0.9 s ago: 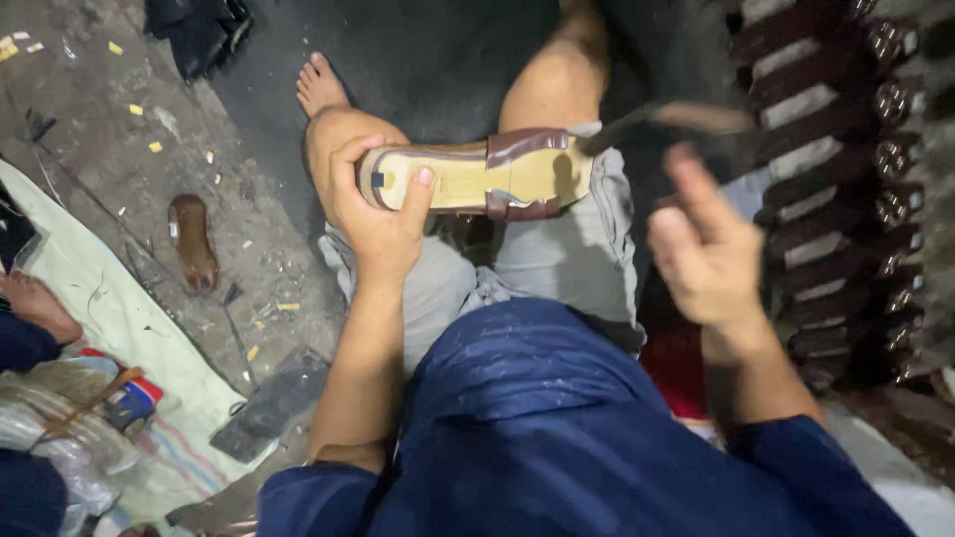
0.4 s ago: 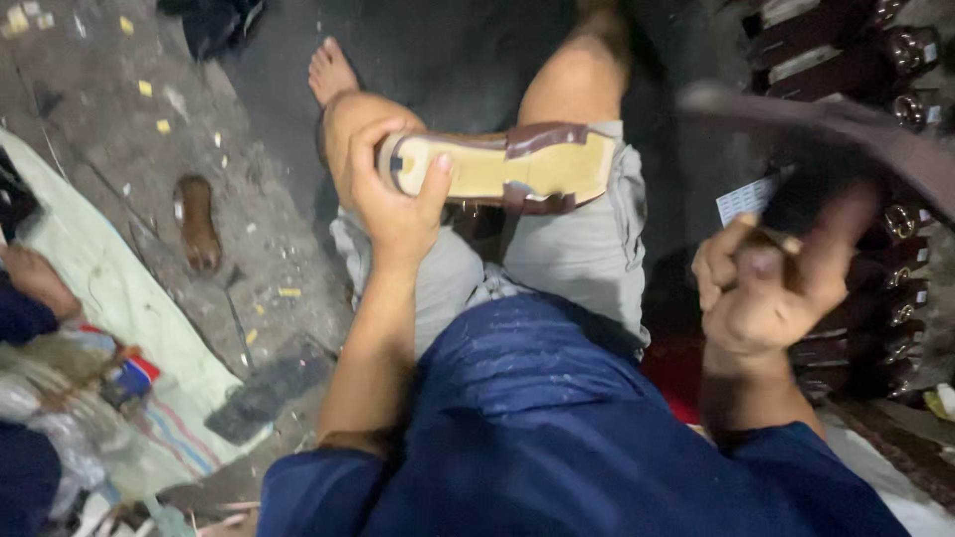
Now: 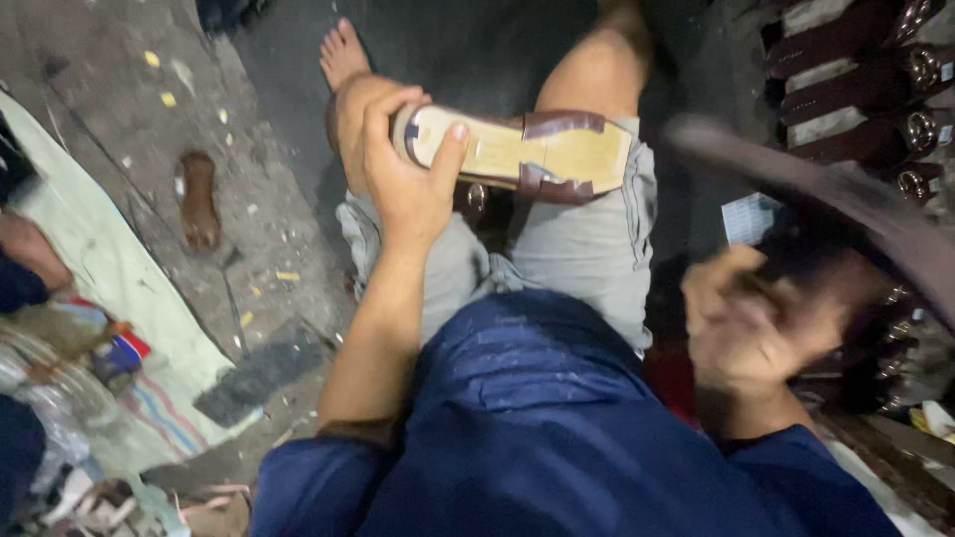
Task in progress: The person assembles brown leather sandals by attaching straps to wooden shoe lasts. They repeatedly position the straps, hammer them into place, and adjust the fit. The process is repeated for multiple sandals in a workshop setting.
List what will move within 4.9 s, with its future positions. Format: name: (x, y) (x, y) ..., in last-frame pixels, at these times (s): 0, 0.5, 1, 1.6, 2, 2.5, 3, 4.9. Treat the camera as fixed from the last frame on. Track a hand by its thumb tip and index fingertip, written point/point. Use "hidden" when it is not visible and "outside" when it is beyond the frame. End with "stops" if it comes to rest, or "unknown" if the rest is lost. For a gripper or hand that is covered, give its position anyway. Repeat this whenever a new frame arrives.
metal cobbler's hammer: (828, 201) (825, 313) (640, 196) (766, 263) (722, 103) hidden hidden hidden
brown buckle sandal with tan underside: (516, 154) (521, 150) (521, 155) (520, 154) (524, 155) (572, 171) (484, 165) hidden
wooden shoe last: (485, 119) (484, 116) (475, 124) (496, 120) (491, 118) (406, 137) (517, 171) (558, 272)
left hand: (461, 127)/(417, 95) (456, 130)/(420, 102) (454, 125)/(417, 98) (460, 130)/(420, 102) (480, 151)/(439, 104) (569, 224)/(597, 96) (363, 136)/(472, 61) (440, 25)/outside
right hand: (688, 266)/(708, 217) (638, 267)/(640, 239) (627, 256)/(653, 213) (615, 251)/(618, 221) (680, 184)/(716, 137) (612, 176)/(619, 157) (533, 248)/(558, 159) unknown

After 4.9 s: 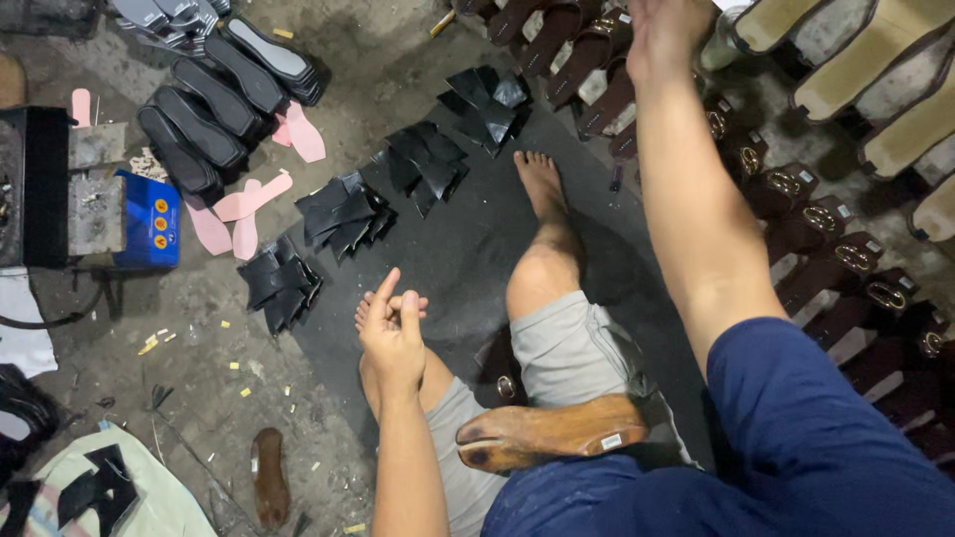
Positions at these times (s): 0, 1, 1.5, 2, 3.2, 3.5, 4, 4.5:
wooden shoe last: (549, 433) (526, 367) (474, 387) (520, 424) (447, 398) (471, 411) (499, 428) (494, 445)
flat brown insole: hidden (401, 407) (397, 336) (442, 383) hidden hidden hidden hidden
black leather strap piece: (343, 213) (343, 213) (343, 213) (343, 213) (338, 225) (353, 185) (359, 233) (359, 233)
brown leather strap with gold buckle: (503, 376) hidden hidden hidden hidden hidden hidden (566, 344)
left hand: (413, 297)/(398, 273) (341, 416)/(396, 358) (391, 391)/(445, 340) (441, 377)/(507, 358) (414, 358)/(408, 352) (435, 363)/(427, 354) (466, 378)/(441, 343) (459, 400)/(437, 361)

